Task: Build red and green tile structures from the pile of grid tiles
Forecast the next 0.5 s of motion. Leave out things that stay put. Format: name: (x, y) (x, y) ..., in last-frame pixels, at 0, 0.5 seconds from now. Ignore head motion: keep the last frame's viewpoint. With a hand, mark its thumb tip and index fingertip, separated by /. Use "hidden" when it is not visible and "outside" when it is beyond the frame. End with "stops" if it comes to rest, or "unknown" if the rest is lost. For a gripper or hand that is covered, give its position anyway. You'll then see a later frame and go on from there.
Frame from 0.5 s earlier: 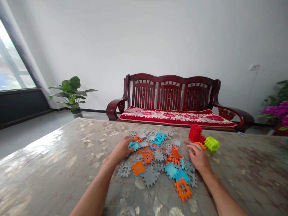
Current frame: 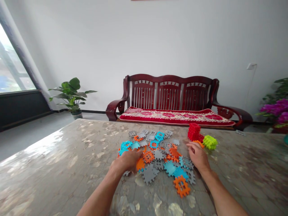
solid orange tile: (140, 164) (143, 147)
left hand: (133, 174)/(142, 159) (142, 154)/(143, 147)

